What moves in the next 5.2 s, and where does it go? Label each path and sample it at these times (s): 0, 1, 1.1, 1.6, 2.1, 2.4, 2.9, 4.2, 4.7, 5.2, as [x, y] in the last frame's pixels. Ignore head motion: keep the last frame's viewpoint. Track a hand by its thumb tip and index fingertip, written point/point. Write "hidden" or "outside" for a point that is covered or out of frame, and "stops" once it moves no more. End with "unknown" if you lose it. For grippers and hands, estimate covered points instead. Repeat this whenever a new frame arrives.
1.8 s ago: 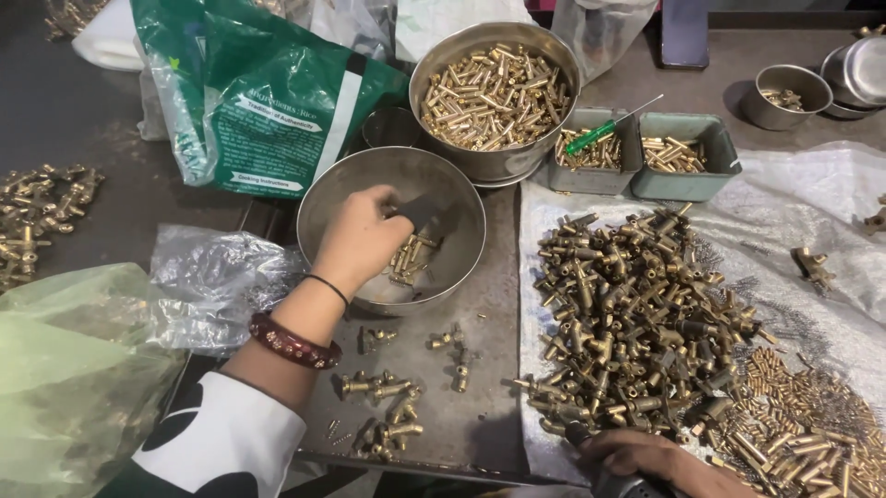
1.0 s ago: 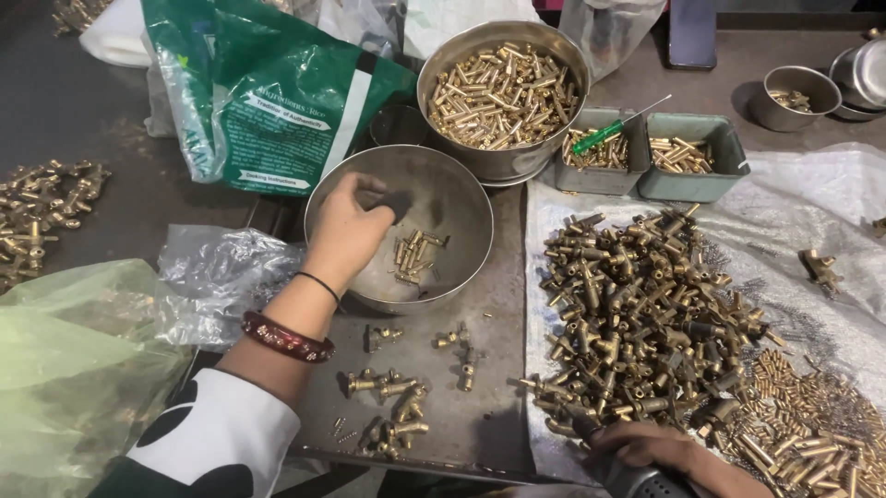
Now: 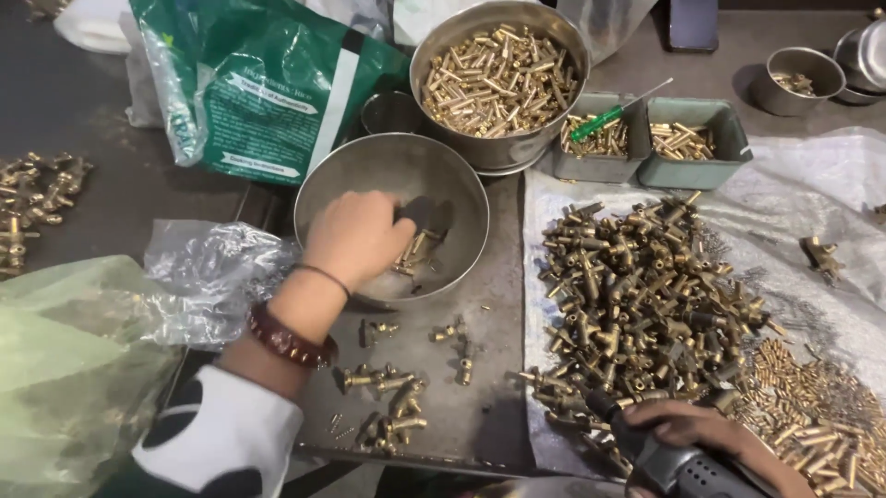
dark grey electric screwdriver: [692, 468] [754, 466] [747, 471] [737, 479] [723, 468] [721, 467] [751, 435] [632, 480] stops
brass valve body: [539, 380] [550, 356] [533, 340] [549, 353] [550, 352] [551, 351] [556, 340] [529, 328] [582, 341] [600, 317]
left hand: [410, 232]/[397, 229] [529, 340]/[531, 327] [529, 307]/[543, 303] [543, 313]/[554, 310] [536, 322]/[555, 311] [535, 319]/[560, 311] [536, 317]/[563, 308] [508, 287]/[533, 284] [573, 302]/[599, 314] [563, 342]/[599, 291]
right hand: [685, 485]/[662, 437] [674, 457]/[710, 406] [664, 472]/[700, 418] [649, 475]/[690, 416] [645, 467]/[680, 407] [643, 463]/[679, 406] [666, 443]/[698, 385] [627, 468]/[587, 415] [596, 369]/[595, 333] [654, 318]/[634, 347]

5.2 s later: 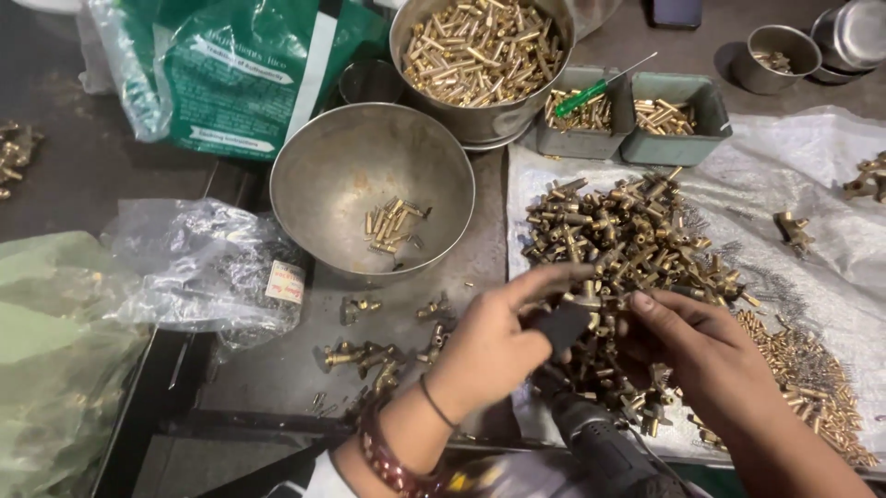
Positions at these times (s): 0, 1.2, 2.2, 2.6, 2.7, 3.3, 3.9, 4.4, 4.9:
dark grey electric screwdriver: [612, 457] [612, 457] [612, 457] [612, 457] [612, 457] [617, 464] [799, 425] [752, 409] [743, 368]
brass valve body: [588, 300] [595, 339] [604, 340] [610, 352] [592, 363] [511, 343] [516, 335] [527, 359] [531, 372]
left hand: [552, 326]/[588, 275] [558, 347]/[591, 329] [557, 368]/[605, 303] [562, 355]/[584, 334] [558, 337]/[585, 335] [519, 292]/[530, 310] [526, 293]/[565, 324] [540, 319]/[583, 331] [555, 335]/[603, 335]
right hand: [640, 301]/[619, 330] [614, 365]/[612, 342] [640, 348]/[624, 371] [634, 367]/[621, 353] [620, 378]/[613, 360] [638, 458]/[589, 398] [853, 421]/[817, 367] [736, 435]/[751, 365] [751, 375]/[712, 336]

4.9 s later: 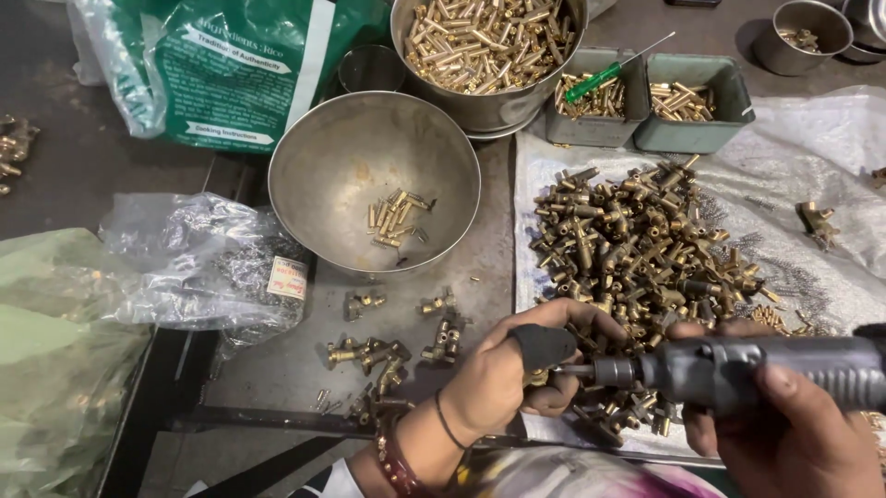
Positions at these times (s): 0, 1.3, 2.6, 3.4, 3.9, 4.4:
dark grey electric screwdriver: [768, 371] [758, 354] [647, 448] [673, 470] [688, 464] [774, 430]
brass valve body: [539, 373] [545, 371] hidden hidden [452, 391] [452, 391]
brass valve body: hidden hidden hidden hidden [553, 335] [529, 319]
left hand: [564, 336]/[616, 335] [564, 335]/[606, 326] [387, 204]/[374, 213] [517, 363]/[525, 347] [531, 339]/[542, 321] [528, 274]/[541, 283]
right hand: [777, 379]/[733, 335] [756, 344]/[719, 336] [684, 430]/[627, 414] [774, 449]/[728, 405] [784, 474]/[760, 419] [738, 470]/[759, 376]

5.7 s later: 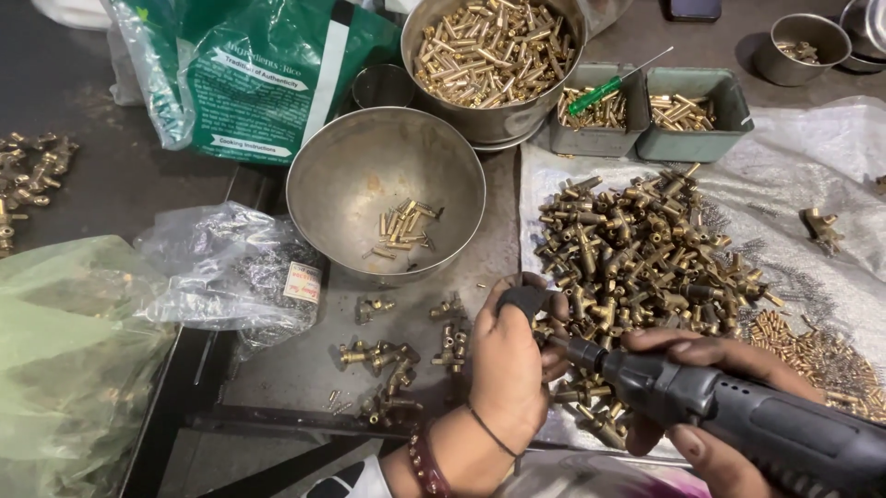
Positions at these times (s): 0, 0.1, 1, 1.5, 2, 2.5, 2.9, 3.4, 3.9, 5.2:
dark grey electric screwdriver: [741, 415] [740, 415] [728, 439] [683, 455] [658, 457] [651, 453] [651, 454] [745, 437] [753, 433] [737, 440]
brass valve body: [541, 332] [541, 333] [515, 324] hidden hidden hidden hidden [498, 302] [537, 335] [544, 342]
left hand: [525, 299]/[538, 288] [526, 302]/[538, 286] [507, 295]/[513, 267] [384, 170]/[369, 126] [381, 207]/[376, 151] [381, 209]/[376, 146] [381, 193]/[372, 133] [494, 267]/[516, 254] [529, 298]/[547, 287] [534, 310]/[559, 296]
right hand: [677, 423]/[689, 351] [672, 425]/[686, 352] [651, 446]/[652, 384] [620, 455]/[616, 403] [612, 455]/[607, 406] [608, 434]/[605, 389] [610, 463]/[607, 409] [684, 459]/[700, 382] [685, 455]/[699, 375] [675, 460]/[676, 387]

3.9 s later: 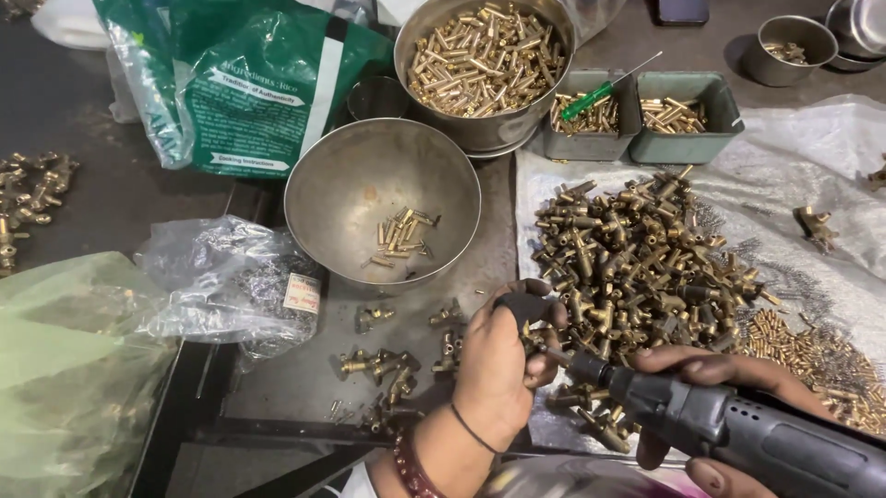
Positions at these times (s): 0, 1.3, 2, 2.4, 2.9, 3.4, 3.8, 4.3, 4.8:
dark grey electric screwdriver: [748, 432] [732, 438] [713, 447] [690, 452] [676, 451] [721, 439] [741, 442] [729, 442] [714, 468]
left hand: [524, 302]/[542, 290] [529, 314]/[554, 300] [398, 184]/[394, 133] [383, 187]/[379, 125] [377, 187]/[375, 128] [446, 251]/[456, 209] [528, 303]/[542, 287] [532, 310]/[549, 293] [541, 312]/[559, 297]
right hand: [682, 455]/[693, 374] [672, 460]/[670, 387] [654, 461]/[656, 395] [637, 453]/[636, 393] [641, 471]/[628, 405] [661, 460]/[663, 388] [705, 467]/[704, 386] [677, 462]/[683, 384] [729, 482]/[670, 421]

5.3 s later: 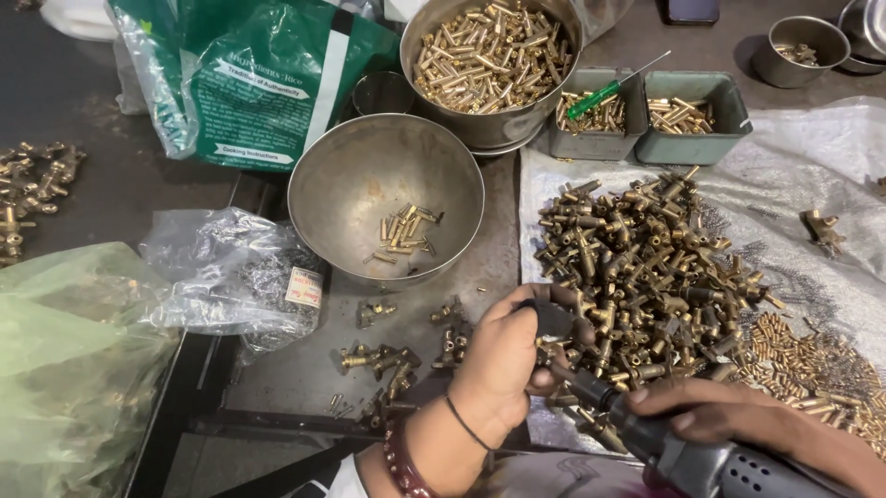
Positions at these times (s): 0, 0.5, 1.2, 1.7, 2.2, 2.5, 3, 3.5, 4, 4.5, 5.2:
dark grey electric screwdriver: [720, 468] [732, 463] [746, 431] [754, 416] [755, 403] [741, 393] [733, 391] [736, 389] [704, 432] [610, 453] [760, 409]
brass valve body: [550, 349] [546, 341] [546, 338] [544, 338] [540, 332] [533, 329] [533, 329] [532, 331] hidden hidden hidden
left hand: [552, 313]/[569, 296] [541, 300]/[566, 292] [529, 303]/[550, 283] [518, 293]/[542, 279] [515, 295]/[531, 280] [510, 300]/[521, 275] [510, 299]/[521, 274] [508, 298]/[518, 274] [405, 173]/[405, 131] [387, 232]/[391, 214] [525, 359]/[533, 331]
right hand: [738, 475]/[675, 430] [749, 471]/[697, 417] [682, 455]/[692, 378] [696, 438]/[697, 361] [711, 429]/[695, 351] [701, 403]/[690, 338] [692, 400]/[671, 333] [698, 402]/[681, 336] [613, 437]/[611, 379] [607, 448]/[578, 398] [680, 423]/[698, 357]

